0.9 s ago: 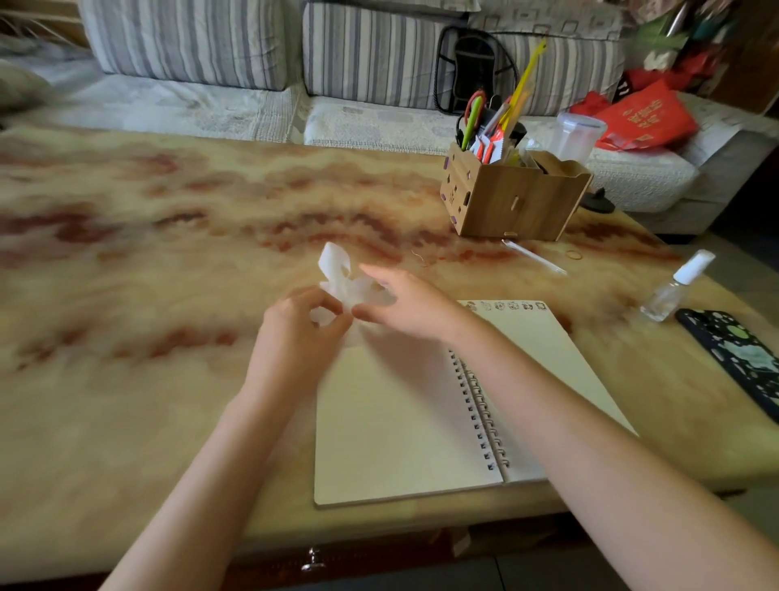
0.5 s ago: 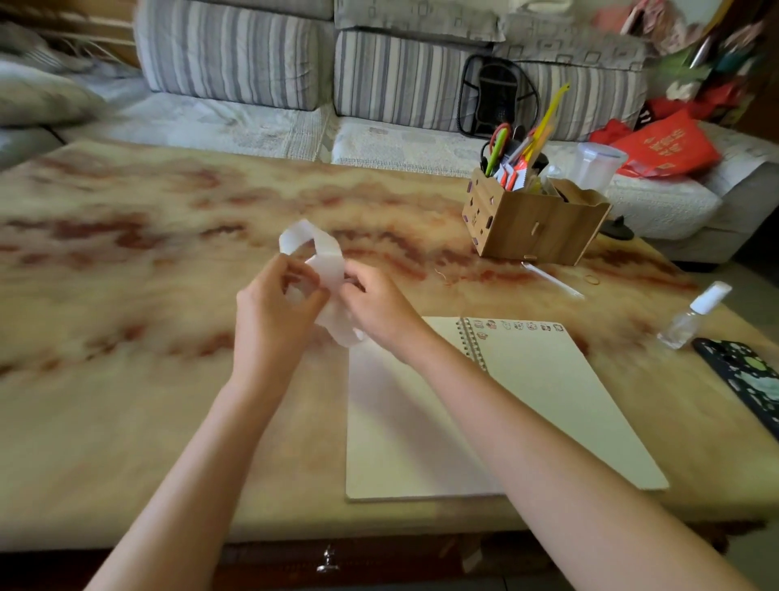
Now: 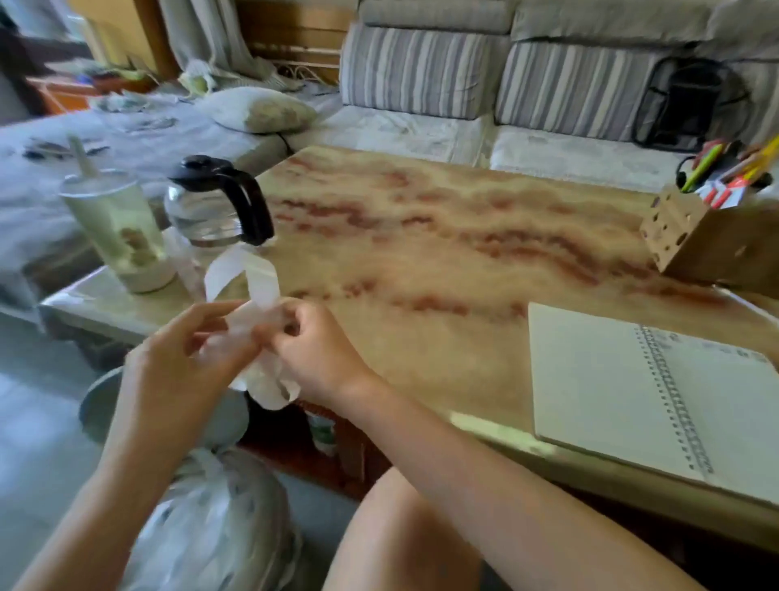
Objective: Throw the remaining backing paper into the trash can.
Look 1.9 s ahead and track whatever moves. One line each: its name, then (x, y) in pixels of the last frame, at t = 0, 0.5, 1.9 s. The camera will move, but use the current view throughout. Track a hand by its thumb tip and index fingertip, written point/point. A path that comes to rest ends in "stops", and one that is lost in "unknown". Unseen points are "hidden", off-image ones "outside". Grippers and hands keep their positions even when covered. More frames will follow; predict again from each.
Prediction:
white backing paper strip: (253, 319) (176, 508) (185, 528)
left hand: (271, 334)/(257, 306) (161, 533)/(162, 516) (184, 571)/(188, 539)
right hand: (262, 331)/(255, 322) (165, 520)/(188, 500) (207, 513)/(208, 501)

